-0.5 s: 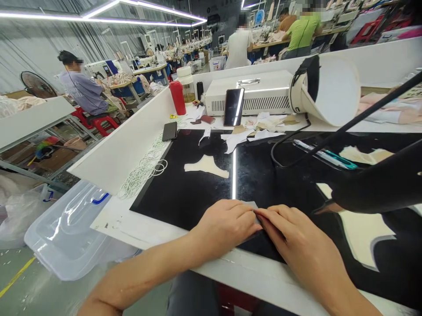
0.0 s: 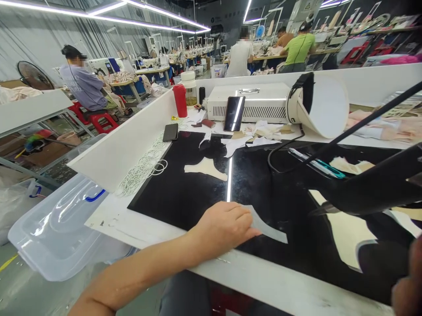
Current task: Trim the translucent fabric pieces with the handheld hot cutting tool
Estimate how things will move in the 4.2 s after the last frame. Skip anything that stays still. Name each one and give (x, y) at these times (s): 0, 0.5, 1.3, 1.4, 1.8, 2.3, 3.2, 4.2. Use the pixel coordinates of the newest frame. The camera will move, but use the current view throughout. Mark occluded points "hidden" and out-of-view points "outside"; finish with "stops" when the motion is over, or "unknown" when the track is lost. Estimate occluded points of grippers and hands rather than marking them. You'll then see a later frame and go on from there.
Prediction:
black handheld hot cutting tool: (381, 185) (363, 172) (337, 154) (338, 153) (331, 150) (327, 149) (418, 200) outside

